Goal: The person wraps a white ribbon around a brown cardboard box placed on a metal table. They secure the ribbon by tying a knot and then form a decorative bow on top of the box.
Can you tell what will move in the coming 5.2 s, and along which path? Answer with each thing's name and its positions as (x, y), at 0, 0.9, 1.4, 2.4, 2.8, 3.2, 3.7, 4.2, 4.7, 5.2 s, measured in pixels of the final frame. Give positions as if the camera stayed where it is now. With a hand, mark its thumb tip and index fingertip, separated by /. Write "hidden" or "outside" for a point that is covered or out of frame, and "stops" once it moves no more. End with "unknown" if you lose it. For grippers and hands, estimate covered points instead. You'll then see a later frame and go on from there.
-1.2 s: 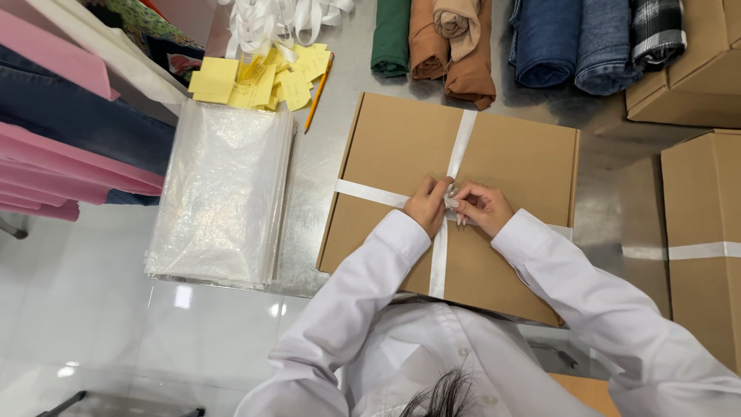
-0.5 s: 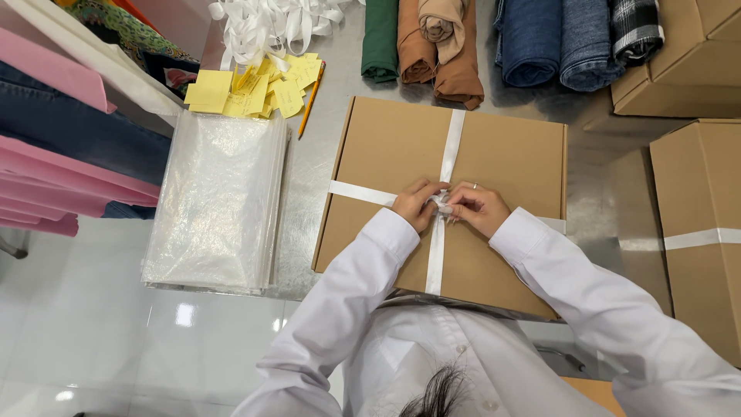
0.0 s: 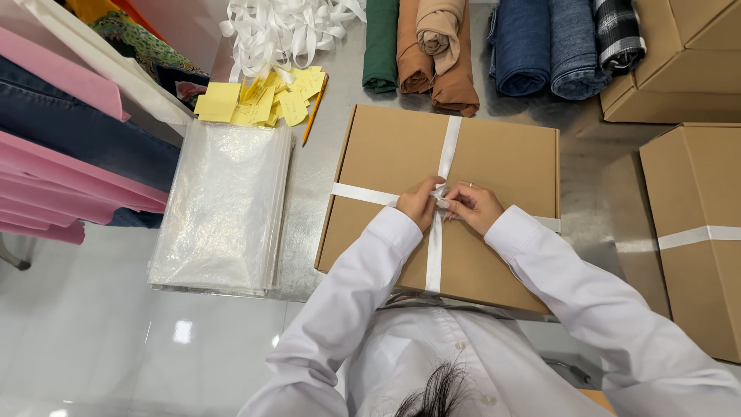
left hand: (435, 199)/(445, 180) (424, 205)/(423, 198) (407, 208)/(403, 197) (393, 203)/(383, 204) (443, 209)/(438, 201) (445, 210)/(428, 198) (443, 208)/(432, 203) (441, 208)/(432, 205) (426, 198)/(422, 190) (420, 192)/(411, 190)
right hand: (443, 202)/(444, 204) (452, 210)/(454, 211) (460, 207)/(463, 208) (466, 210)/(471, 211) (454, 194)/(456, 185) (437, 195)/(443, 184) (439, 190)/(441, 184) (439, 169)/(441, 167) (466, 200)/(478, 179) (458, 199)/(461, 198)

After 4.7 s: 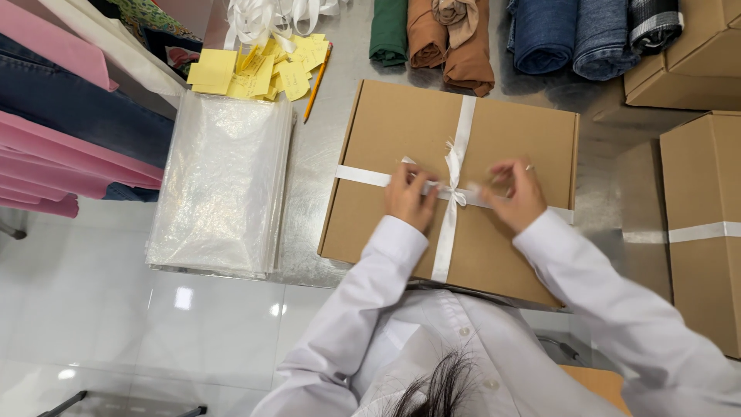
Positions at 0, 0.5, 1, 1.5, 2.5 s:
left hand: (436, 189)/(433, 181) (430, 182)/(420, 179) (427, 181)/(416, 181) (399, 168)/(396, 156) (372, 172)/(341, 164)
right hand: (479, 193)/(493, 170) (470, 191)/(473, 189) (477, 196)/(483, 195) (500, 191)/(499, 183) (538, 213)/(582, 186)

